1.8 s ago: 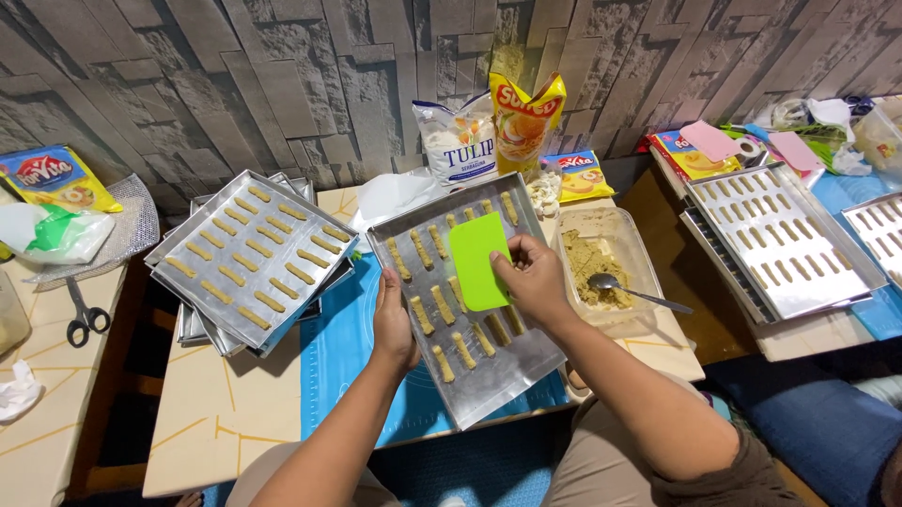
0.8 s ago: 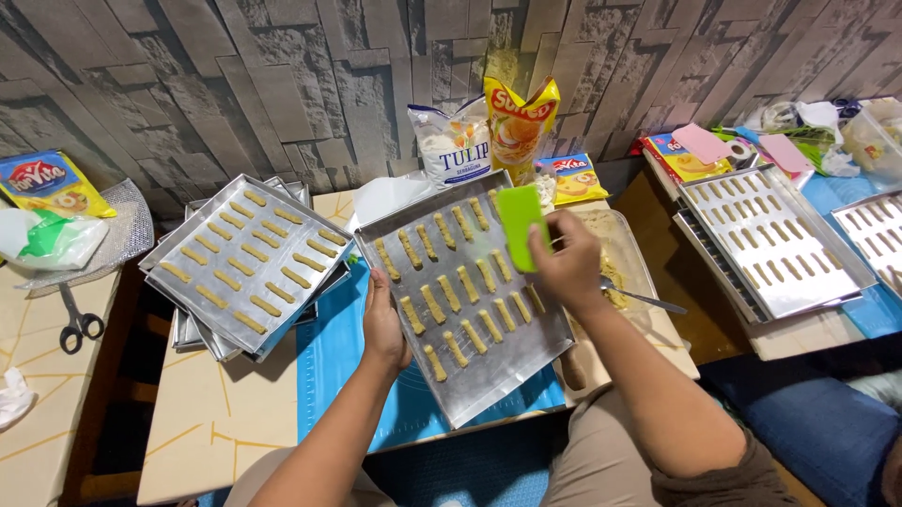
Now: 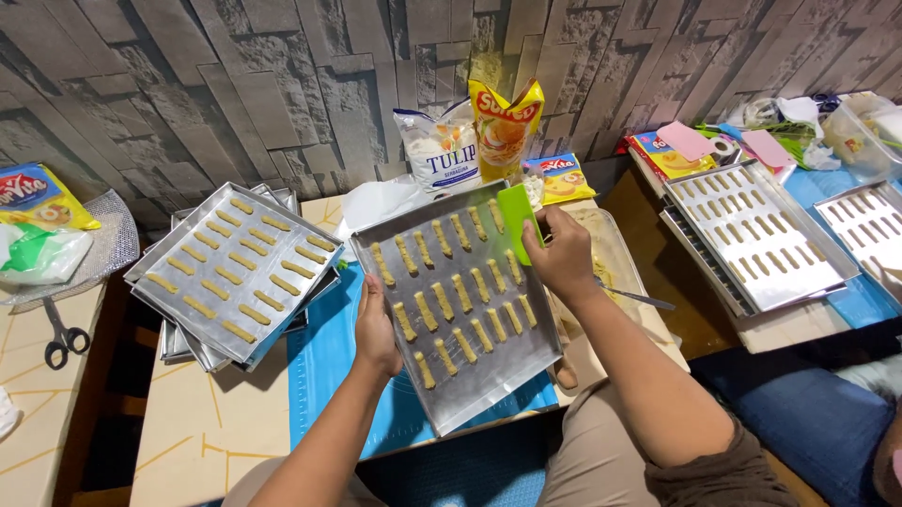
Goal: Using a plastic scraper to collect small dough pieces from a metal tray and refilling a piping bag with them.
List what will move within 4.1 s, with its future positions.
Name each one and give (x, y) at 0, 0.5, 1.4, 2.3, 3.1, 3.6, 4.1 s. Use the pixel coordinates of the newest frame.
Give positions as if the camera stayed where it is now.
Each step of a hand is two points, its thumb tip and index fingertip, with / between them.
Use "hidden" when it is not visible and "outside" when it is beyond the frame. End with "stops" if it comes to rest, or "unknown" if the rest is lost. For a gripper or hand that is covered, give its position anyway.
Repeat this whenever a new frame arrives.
metal baking tray with dough strips: (455, 303) (454, 303) (410, 270) (409, 272) (404, 269) (396, 267) (416, 274)
green plastic scraper: (520, 223) (526, 214) (482, 239) (459, 272) (482, 249) (474, 260) (495, 232)
left hand: (374, 253)/(374, 254) (364, 278)/(390, 261) (299, 269)/(327, 253) (299, 270)/(328, 254) (294, 271)/(323, 254) (286, 274)/(320, 252) (306, 269)/(338, 253)
right hand: (527, 222)/(534, 225) (536, 213)/(542, 218) (500, 243)/(498, 241) (481, 260)/(485, 274) (494, 252)/(497, 251) (487, 261)/(495, 263) (501, 239)/(511, 235)

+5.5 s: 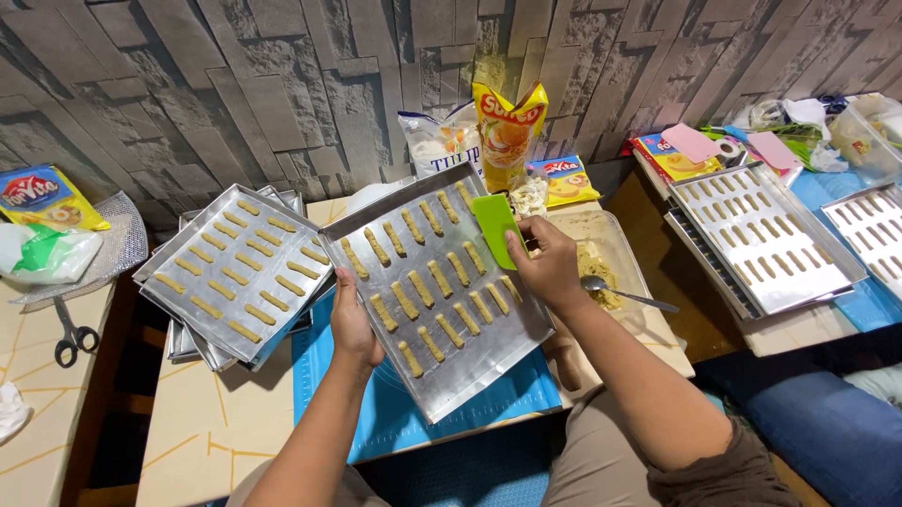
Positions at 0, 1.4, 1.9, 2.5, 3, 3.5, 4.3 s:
metal baking tray with dough strips: (438, 290) (478, 320) (485, 328) (491, 337) (491, 338) (477, 319) (480, 322)
green plastic scraper: (498, 230) (466, 266) (472, 260) (441, 263) (442, 260) (479, 261) (471, 266)
left hand: (339, 246)/(342, 248) (396, 260)/(394, 264) (412, 265)/(406, 270) (423, 273)/(415, 272) (420, 270)/(413, 270) (392, 258)/(392, 261) (396, 260)/(396, 263)
right hand: (510, 230)/(513, 230) (481, 261)/(484, 263) (488, 261)/(492, 262) (465, 266)/(455, 262) (468, 261)/(456, 257) (503, 246)/(492, 247) (501, 250)/(485, 254)

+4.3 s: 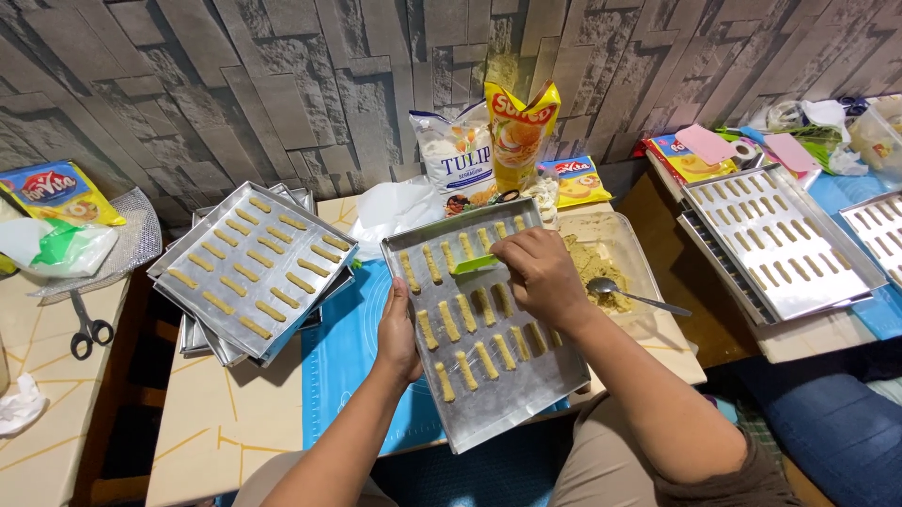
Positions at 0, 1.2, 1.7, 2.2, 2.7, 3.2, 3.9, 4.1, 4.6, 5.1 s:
metal baking tray with dough strips: (485, 321) (478, 316) (466, 306) (472, 311) (479, 317) stops
green plastic scraper: (476, 265) (472, 262) (490, 250) (478, 256) (478, 253) (479, 261) (478, 264) (483, 260) (478, 265) (475, 262)
left hand: (401, 258)/(402, 261) (398, 258)/(398, 264) (381, 273)/(397, 265) (390, 257)/(390, 263) (404, 256)/(400, 263) (408, 259)/(403, 266) (409, 257)/(402, 265) (402, 290)/(429, 277) (412, 260)/(404, 266) (414, 261)/(407, 267)
right hand: (507, 249)/(491, 253) (483, 264)/(484, 258) (502, 251)/(505, 248) (488, 258)/(490, 255) stops

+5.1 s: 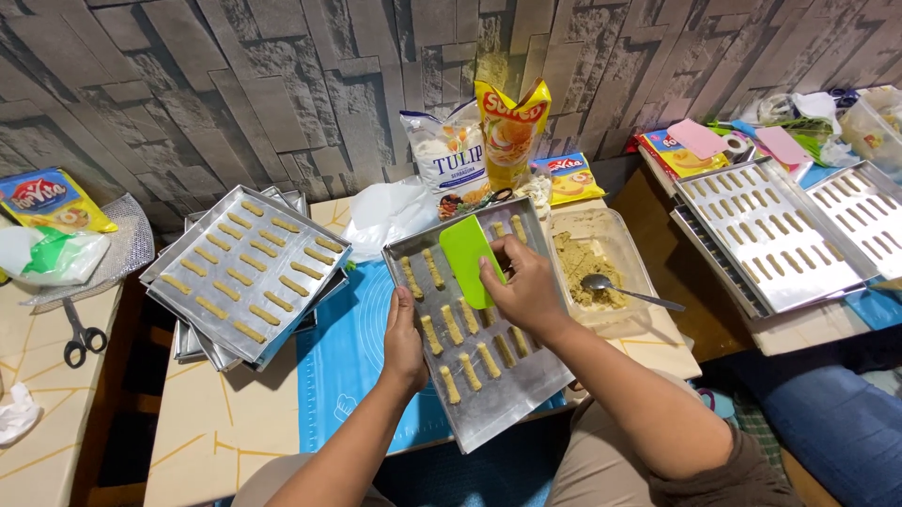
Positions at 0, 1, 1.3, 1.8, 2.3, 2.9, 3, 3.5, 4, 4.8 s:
metal baking tray with dough strips: (479, 321) (434, 280) (426, 276) (422, 283) (424, 290) (426, 291) stops
green plastic scraper: (471, 261) (527, 221) (519, 222) (495, 231) (468, 273) (473, 271) (471, 273) (471, 273) (473, 263) (460, 258)
left hand: (408, 261)/(402, 266) (333, 275)/(354, 256) (320, 271)/(345, 256) (314, 267)/(346, 258) (319, 266)/(351, 261) (320, 267)/(356, 262) (320, 266)/(357, 263) (319, 267)/(355, 263) (319, 267)/(353, 263) (333, 262)/(355, 250)
right hand: (483, 258)/(487, 255) (543, 220)/(542, 219) (533, 222)/(534, 218) (517, 233)/(513, 226) (494, 256)/(483, 264) (498, 255)/(486, 259) (495, 255)/(484, 262) (497, 256)/(483, 261) (495, 249)/(485, 250) (492, 248)/(476, 252)

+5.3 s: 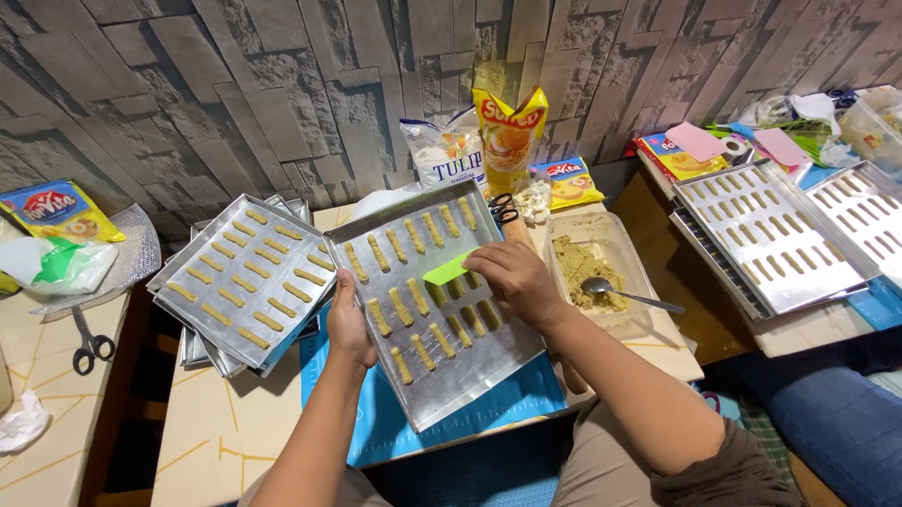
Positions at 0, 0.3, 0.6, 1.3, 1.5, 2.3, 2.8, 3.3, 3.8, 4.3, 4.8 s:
metal baking tray with dough strips: (434, 301) (418, 306) (381, 326) (431, 348) (431, 350) (426, 343) stops
green plastic scraper: hidden hidden (557, 244) (546, 238) (529, 238) (510, 230) (500, 241) (493, 251) (485, 253) (475, 255) (481, 250)
left hand: (338, 272)/(357, 262) (320, 269)/(346, 259) (299, 266)/(308, 265) (359, 295)/(361, 306) (363, 302)/(355, 308) (350, 302)/(339, 306) (378, 304)/(357, 306) (294, 279)/(292, 266) (200, 324)/(184, 327) (201, 331)/(187, 332) (210, 320)/(191, 323)
right hand: (482, 258)/(463, 262) (507, 244)/(500, 240) (554, 241)/(548, 219) (563, 246)/(549, 238) (545, 256)/(534, 247) (519, 270)/(513, 253) (516, 271)/(508, 254) (511, 276)/(498, 262) stops

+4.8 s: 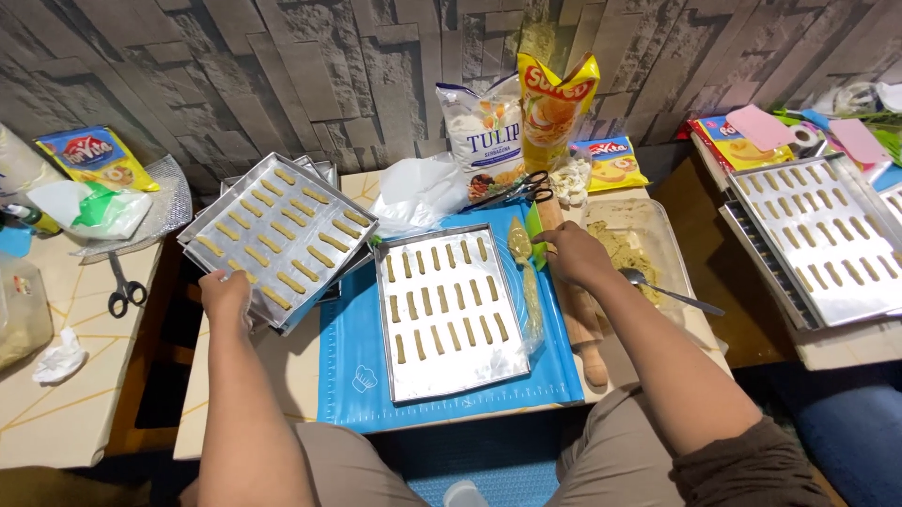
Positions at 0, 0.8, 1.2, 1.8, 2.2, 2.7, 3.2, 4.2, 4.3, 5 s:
clear piping bag with dough: (524, 261) (527, 250) (536, 249) (495, 253) (471, 262) stops
left hand: (241, 272)/(223, 273) (373, 246)/(373, 229) (399, 255)/(404, 242) (456, 260)/(467, 259) (455, 259)/(451, 247) (448, 258)/(446, 244) (471, 271)/(447, 249) (471, 274)/(455, 247) stops
right hand: (545, 254)/(536, 243) (532, 266)/(523, 265) (539, 238)/(532, 232) (511, 252)/(506, 233) (506, 282)/(487, 260) (486, 282)/(497, 289) (488, 279)/(489, 291) (486, 283)/(485, 303) (487, 279)/(483, 303) (487, 286)/(480, 272)

